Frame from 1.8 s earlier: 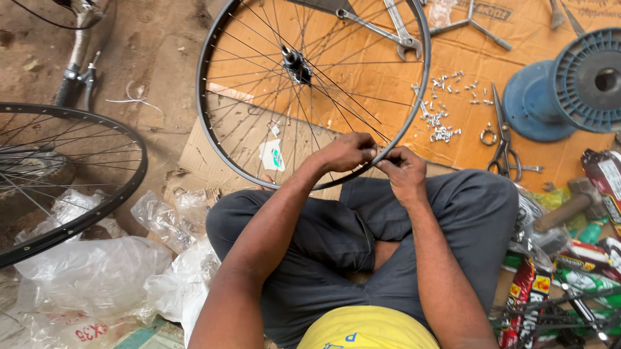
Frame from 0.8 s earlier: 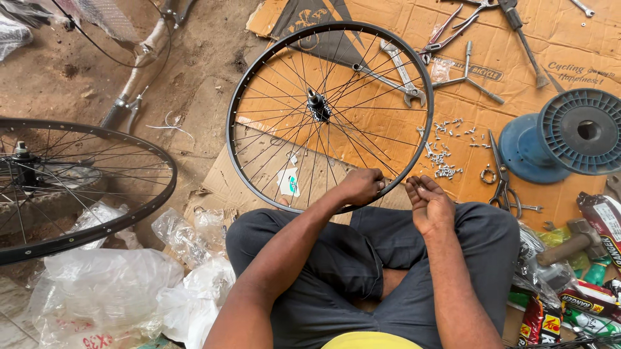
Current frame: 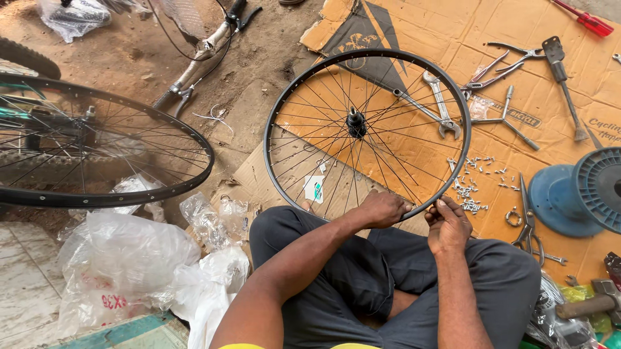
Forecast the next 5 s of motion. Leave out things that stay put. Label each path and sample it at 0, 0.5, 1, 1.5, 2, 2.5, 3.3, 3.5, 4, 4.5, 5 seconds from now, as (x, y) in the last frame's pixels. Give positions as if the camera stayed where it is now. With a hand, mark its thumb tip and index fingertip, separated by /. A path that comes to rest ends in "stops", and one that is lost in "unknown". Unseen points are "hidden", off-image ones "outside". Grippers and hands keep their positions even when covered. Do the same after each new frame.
left hand: (408, 208)/(397, 212) (402, 202)/(396, 200) (417, 189)/(410, 192) (414, 193)/(410, 201) (412, 192)/(409, 200) (412, 196)/(409, 202) (414, 193)/(405, 201) (417, 196)/(411, 204) (414, 198)/(406, 203) (416, 198)/(408, 205) (416, 205)/(409, 209)
right hand: (441, 203)/(443, 199) (424, 203)/(426, 200) (425, 206)/(425, 201) (413, 208)/(414, 207) (415, 208)/(418, 204) (413, 208)/(416, 205) (412, 208)/(414, 206) (412, 208)/(413, 206) (410, 212)/(412, 211) (475, 181)/(499, 174) (459, 185)/(468, 170)

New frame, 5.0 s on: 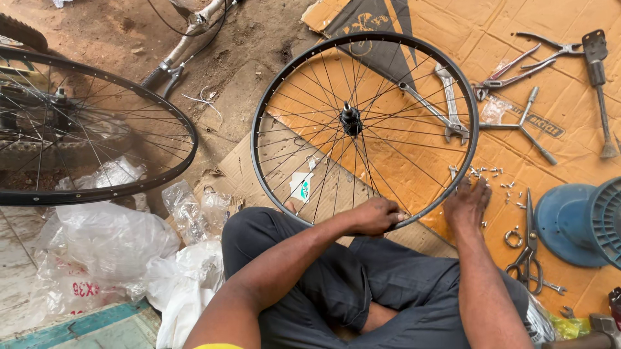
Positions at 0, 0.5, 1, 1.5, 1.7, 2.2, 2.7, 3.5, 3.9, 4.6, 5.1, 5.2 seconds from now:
black spoked bicycle wheel: (362, 129) (367, 135) (362, 137) (362, 136) (361, 140) (366, 144) (365, 151) (350, 148) (350, 144) stops
left hand: (403, 215)/(395, 218) (372, 216)/(363, 210) (377, 143)/(360, 140) (367, 151)/(370, 147) (355, 162)/(365, 171) (352, 166)/(358, 176) (362, 238)/(356, 231) (390, 221)/(385, 213) stops
right hand: (454, 193)/(466, 178) (465, 206)/(463, 199) (467, 206)/(465, 204) (465, 214)/(466, 207) (465, 213)/(466, 210) (503, 196)/(500, 196) (412, 255)/(412, 249) (384, 241)/(386, 240) (380, 240)/(382, 240) (389, 238)/(391, 239) stops

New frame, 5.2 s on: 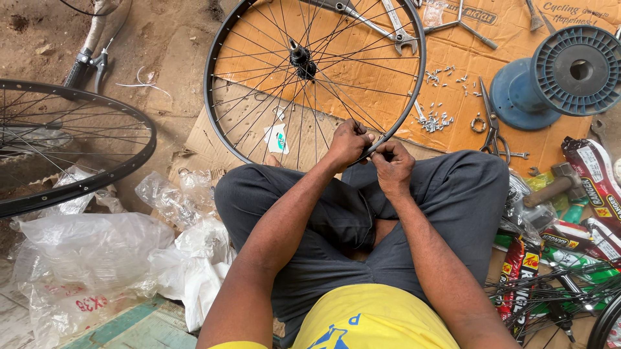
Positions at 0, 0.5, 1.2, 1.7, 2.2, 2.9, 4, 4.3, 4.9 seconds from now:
left hand: (372, 132)/(364, 131) (372, 135)/(364, 130) (373, 141)/(366, 138) (377, 137)/(373, 139) (377, 136)/(373, 137) (379, 137)/(374, 139) (378, 137)/(374, 140) (377, 133)/(370, 140) (373, 134)/(363, 141)
right hand: (375, 151)/(377, 150) (373, 152)/(376, 148) (376, 151)/(378, 148) (376, 149)/(379, 147) (377, 147)/(380, 146) (376, 147)/(379, 146) (420, 135)/(417, 127) (421, 126)/(422, 123) (403, 128)/(403, 124)

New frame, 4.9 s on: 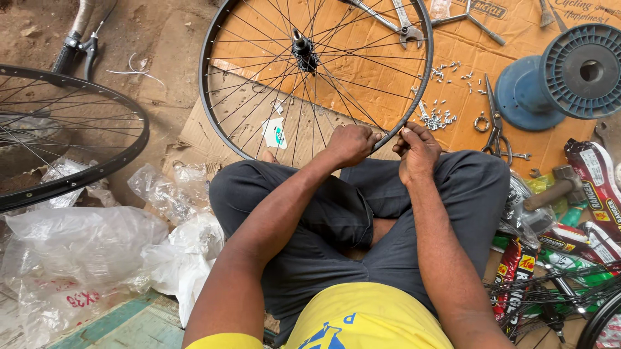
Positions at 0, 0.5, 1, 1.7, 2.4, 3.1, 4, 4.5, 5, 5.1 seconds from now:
black spoked bicycle wheel: (313, 64) (311, 62) (317, 70) (324, 73) (313, 59) stops
left hand: (374, 135)/(363, 141) (372, 144)/(366, 147) (363, 151)/(354, 151) (373, 160)/(371, 156) (383, 130)/(379, 129) (372, 140)/(368, 131) (386, 128)/(382, 136) (385, 127)/(383, 135) (375, 141)/(377, 138) (383, 136)/(380, 131)
right hand: (405, 129)/(406, 125) (403, 130)/(403, 125) (405, 133)/(406, 128) (402, 138)/(402, 134) (395, 138)/(395, 133) (381, 144)/(382, 143) (388, 144)/(389, 142) stops

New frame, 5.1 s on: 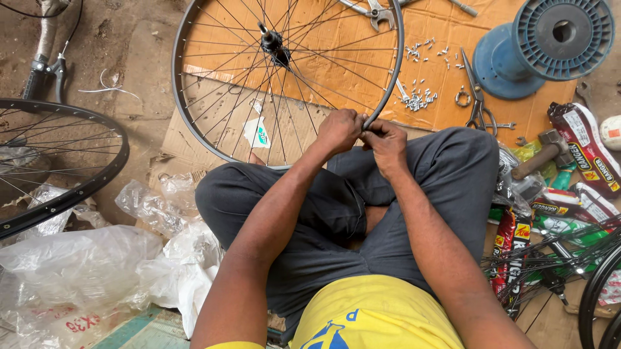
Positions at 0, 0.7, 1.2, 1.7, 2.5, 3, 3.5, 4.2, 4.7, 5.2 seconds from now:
black spoked bicycle wheel: (285, 58) (287, 58) (286, 56) (284, 55) (288, 57) (285, 53) (285, 53) (286, 56) (281, 64) (78, 114)
left hand: (361, 124)/(359, 120) (367, 114)/(358, 127) (363, 116)/(358, 124) (367, 116)/(359, 124) (362, 114)/(354, 126) (364, 118)/(361, 122) (363, 115)/(358, 122) (363, 115)/(353, 127) (362, 134)/(350, 133) (86, 117)/(92, 95)

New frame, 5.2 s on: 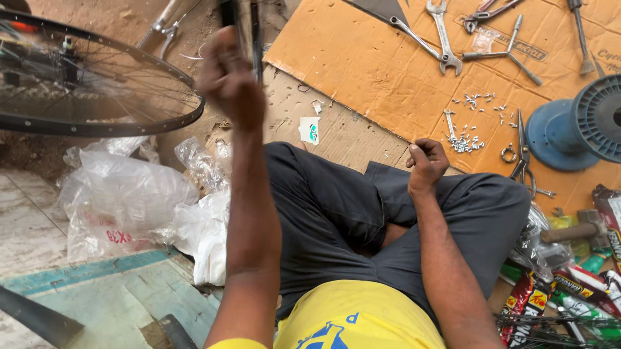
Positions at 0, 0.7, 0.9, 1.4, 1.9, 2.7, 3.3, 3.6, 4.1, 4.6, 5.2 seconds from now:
black spoked bicycle wheel: (243, 24) (189, 82) (246, 87) hidden hidden hidden hidden hidden hidden hidden hidden
left hand: (229, 42)/(236, 30) (144, 100)/(95, 115) (389, 137)/(376, 113) (561, 301)/(595, 298) (505, 331)/(525, 334) (507, 327)/(529, 330) (507, 322)/(529, 324) (505, 324)/(526, 326) (493, 323)/(512, 325) (497, 331)/(519, 331) (506, 338)/(524, 336)
right hand: (414, 147)/(419, 143) (489, 148)/(494, 148) (522, 155)/(530, 154) (610, 337)/(618, 340) outside outside outside outside outside outside outside

